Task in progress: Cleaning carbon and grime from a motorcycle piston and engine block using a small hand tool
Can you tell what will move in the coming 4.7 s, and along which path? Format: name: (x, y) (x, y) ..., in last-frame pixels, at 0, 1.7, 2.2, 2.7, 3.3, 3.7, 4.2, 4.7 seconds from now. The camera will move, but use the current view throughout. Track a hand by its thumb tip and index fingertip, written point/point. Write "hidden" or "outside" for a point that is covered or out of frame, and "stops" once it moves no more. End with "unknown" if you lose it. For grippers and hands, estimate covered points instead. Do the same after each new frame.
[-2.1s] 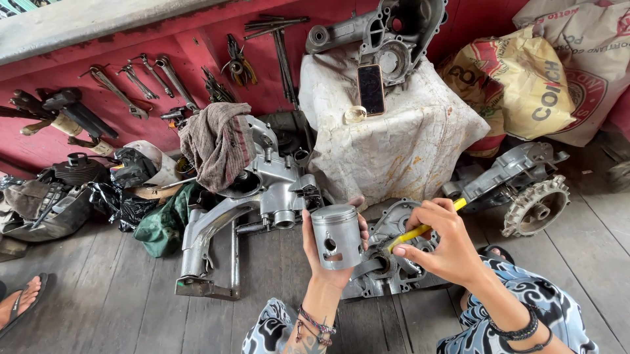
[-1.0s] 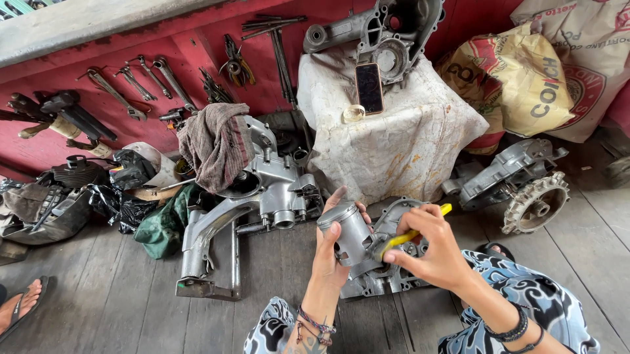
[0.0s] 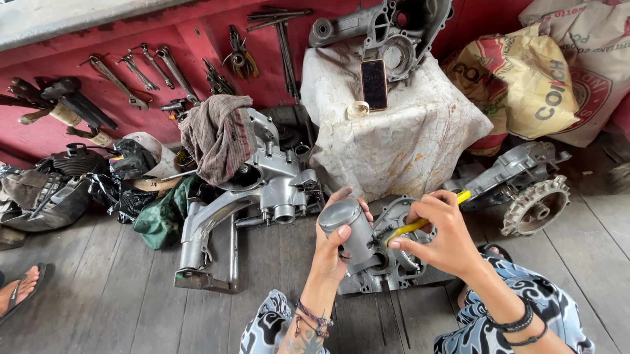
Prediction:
silver metal piston: (349, 232) (345, 227) (345, 228) (342, 227) (341, 224) (358, 236) (364, 226) (352, 226)
yellow-handled wire brush: (423, 221) hidden hidden hidden (462, 251) (422, 223) (433, 220) (421, 227)
left hand: (348, 230)/(352, 189) (341, 222)/(347, 184) (339, 220)/(345, 183) (336, 220)/(343, 183) (317, 209)/(336, 180) (337, 212)/(350, 186) (364, 213)/(351, 187) (363, 222)/(355, 199)

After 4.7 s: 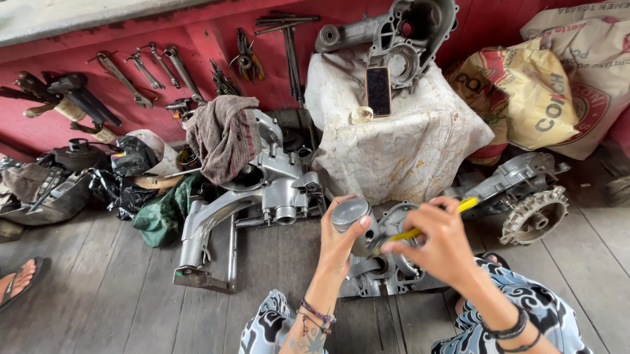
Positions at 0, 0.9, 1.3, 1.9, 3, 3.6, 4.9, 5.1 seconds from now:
silver metal piston: (356, 225) (345, 224) (343, 221) (342, 212) (335, 215) stops
yellow-handled wire brush: (425, 227) (421, 235) (415, 245) (413, 242) (418, 252) (422, 247) (417, 253) (412, 261)
left hand: (368, 222)/(360, 199) (350, 213)/(341, 194) (350, 216)/(335, 194) (331, 210)/(333, 179) (337, 222)/(326, 183) (339, 223)/(326, 183) (331, 221)/(329, 185) (333, 222)/(330, 185)
right hand: (381, 248)/(409, 238) (381, 243)/(405, 235) (375, 249)/(404, 242) (402, 244)/(394, 221) (397, 247)/(379, 231) (396, 245)/(381, 231) (398, 250)/(379, 237) (393, 254)/(373, 242)

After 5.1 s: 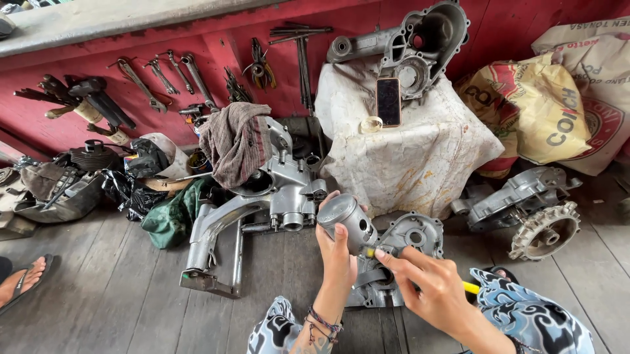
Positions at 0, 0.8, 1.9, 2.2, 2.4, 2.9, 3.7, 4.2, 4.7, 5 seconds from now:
silver metal piston: (348, 223) (348, 224) (369, 236) (369, 237) (362, 233) (356, 230) (369, 238) (376, 244) stops
yellow-handled wire brush: (420, 270) (423, 265) (423, 268) (426, 267) (421, 272) (436, 256) (434, 250) (445, 242) (441, 246) (438, 249)
left hand: (343, 228)/(339, 192) (348, 224)/(340, 193) (347, 207)/(373, 208) (347, 206)/(373, 208) (338, 204)/(369, 205) (340, 208)/(365, 200) (361, 217)/(380, 208) (364, 216)/(385, 210) stops
right hand: (401, 263)/(382, 250) (406, 261)/(384, 243) (403, 265)/(382, 252) (401, 263)/(380, 251) (401, 268)/(379, 255) (414, 257)/(392, 243) (417, 261)/(394, 254) (415, 259)/(393, 255) (420, 253)/(397, 244) (416, 255)/(394, 248)

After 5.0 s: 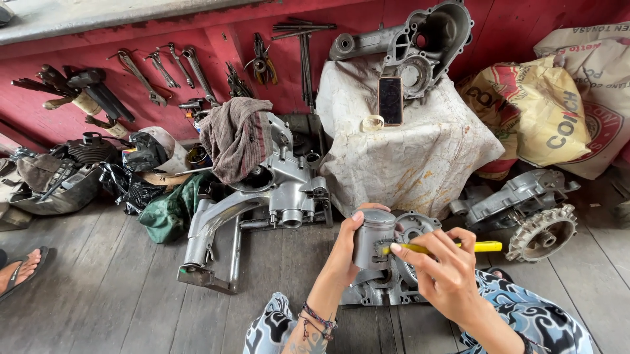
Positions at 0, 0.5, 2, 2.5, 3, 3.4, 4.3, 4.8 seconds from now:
silver metal piston: (374, 240) (372, 242) (370, 249) (375, 243) (379, 239) (400, 247) (405, 240) (402, 251)
yellow-handled wire brush: (439, 248) (443, 241) (437, 249) (447, 242) (427, 249) (427, 235) (433, 248) (442, 251)
left hand: (362, 215)/(387, 210) (350, 212)/(386, 209) (339, 205)/(391, 208) (351, 213)/(392, 213) (372, 224)/(388, 206) (383, 228)/(376, 199) (380, 225)/(381, 211) (370, 222)/(398, 224)
right hand: (416, 253)/(395, 246) (421, 249)/(403, 243) (407, 292)/(391, 290) (405, 303)/(385, 300) (410, 257)/(400, 242) (394, 261)/(405, 223) (396, 266)/(415, 211) (395, 272)/(419, 198)

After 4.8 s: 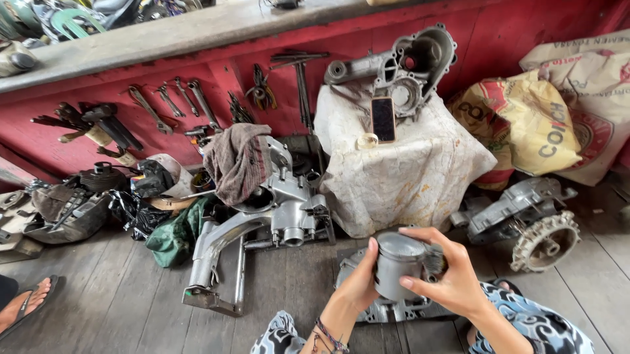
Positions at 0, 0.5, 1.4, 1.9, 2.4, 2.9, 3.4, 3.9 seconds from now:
silver metal piston: (399, 265) (384, 260) (376, 253) (383, 261) (383, 263) (384, 261) (384, 261) (378, 257)
yellow-handled wire brush: (435, 264) (455, 257) (441, 263) (445, 255) (438, 270) (459, 242) (462, 245) (454, 253)
left hand: (368, 239)/(395, 240) (358, 234)/(398, 236) (387, 266)/(382, 228) (387, 270)/(389, 235) (387, 269)/(392, 237) (378, 263)/(397, 238) (380, 256)/(396, 238) (372, 255)/(389, 231)
right hand: (392, 286)/(411, 213) (463, 260)/(442, 247) (421, 270)/(428, 267) (422, 266)/(426, 261) (417, 285)/(424, 284) (425, 260)/(429, 256) (424, 267)/(430, 265) (416, 271)/(423, 268)

